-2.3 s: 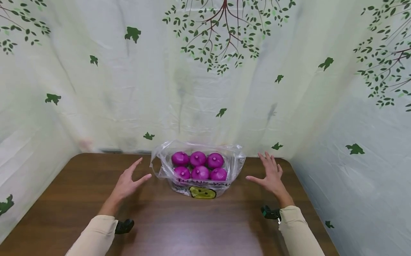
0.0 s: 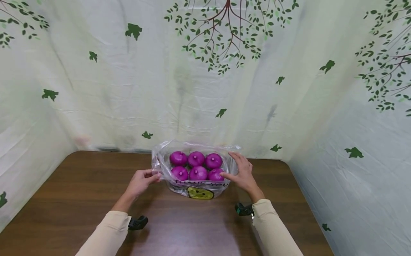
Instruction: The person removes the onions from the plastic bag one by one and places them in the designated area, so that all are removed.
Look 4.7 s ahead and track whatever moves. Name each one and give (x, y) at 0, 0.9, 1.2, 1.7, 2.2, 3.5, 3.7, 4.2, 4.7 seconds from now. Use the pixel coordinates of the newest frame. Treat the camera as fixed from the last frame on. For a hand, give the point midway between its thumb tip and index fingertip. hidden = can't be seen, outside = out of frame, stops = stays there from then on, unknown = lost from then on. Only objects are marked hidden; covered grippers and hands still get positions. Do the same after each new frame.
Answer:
right hand: (218, 163) (211, 166) (211, 168) (211, 169) (210, 172) stops

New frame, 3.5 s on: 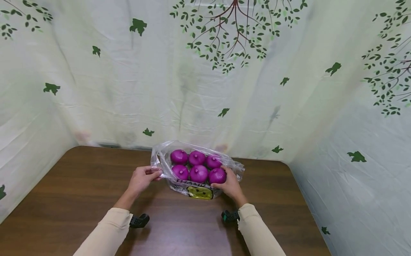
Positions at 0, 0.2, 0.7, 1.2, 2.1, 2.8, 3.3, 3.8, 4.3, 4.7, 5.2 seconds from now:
purple onion: (217, 176) (217, 176) (218, 175) (216, 174) (214, 178) (206, 184) (199, 190) (192, 195) (185, 198) (181, 203) (180, 203)
right hand: (210, 175) (210, 175) (211, 173) (210, 174) (208, 177) (200, 183) (193, 189) (185, 195) (180, 199) (176, 202) (175, 202)

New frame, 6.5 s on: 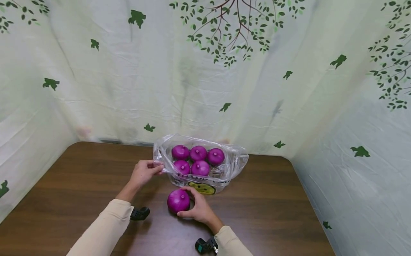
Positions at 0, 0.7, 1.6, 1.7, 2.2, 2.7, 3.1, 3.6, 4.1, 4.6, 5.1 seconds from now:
right hand: (173, 201) (172, 201) (177, 199) (179, 198) (187, 193) (197, 178) (203, 169) (203, 160) (198, 162) (195, 165) (193, 166)

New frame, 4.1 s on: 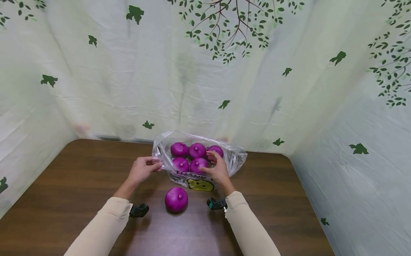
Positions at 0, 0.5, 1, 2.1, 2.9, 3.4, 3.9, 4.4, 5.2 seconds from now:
right hand: (197, 159) (194, 162) (192, 163) (191, 165) (192, 165) (193, 162) (193, 161) (194, 161) (197, 168)

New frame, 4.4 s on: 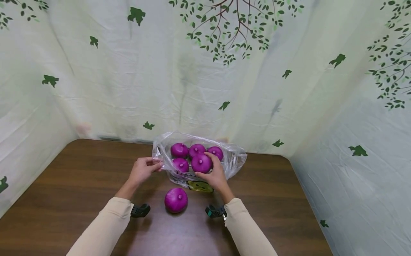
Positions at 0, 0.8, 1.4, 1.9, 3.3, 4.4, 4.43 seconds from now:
purple onion: (202, 164) (204, 169) (202, 176) (200, 184) (199, 197) (197, 200) (197, 200)
right hand: (194, 162) (196, 169) (195, 176) (193, 184) (192, 197) stops

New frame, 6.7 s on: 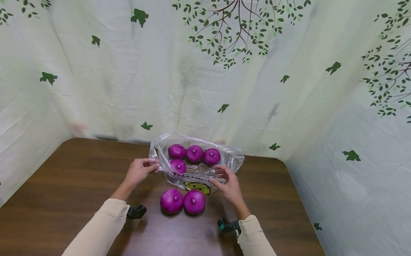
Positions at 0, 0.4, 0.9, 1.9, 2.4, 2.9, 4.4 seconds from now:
right hand: (207, 173) (202, 166) (206, 159) (208, 155) (208, 156) stops

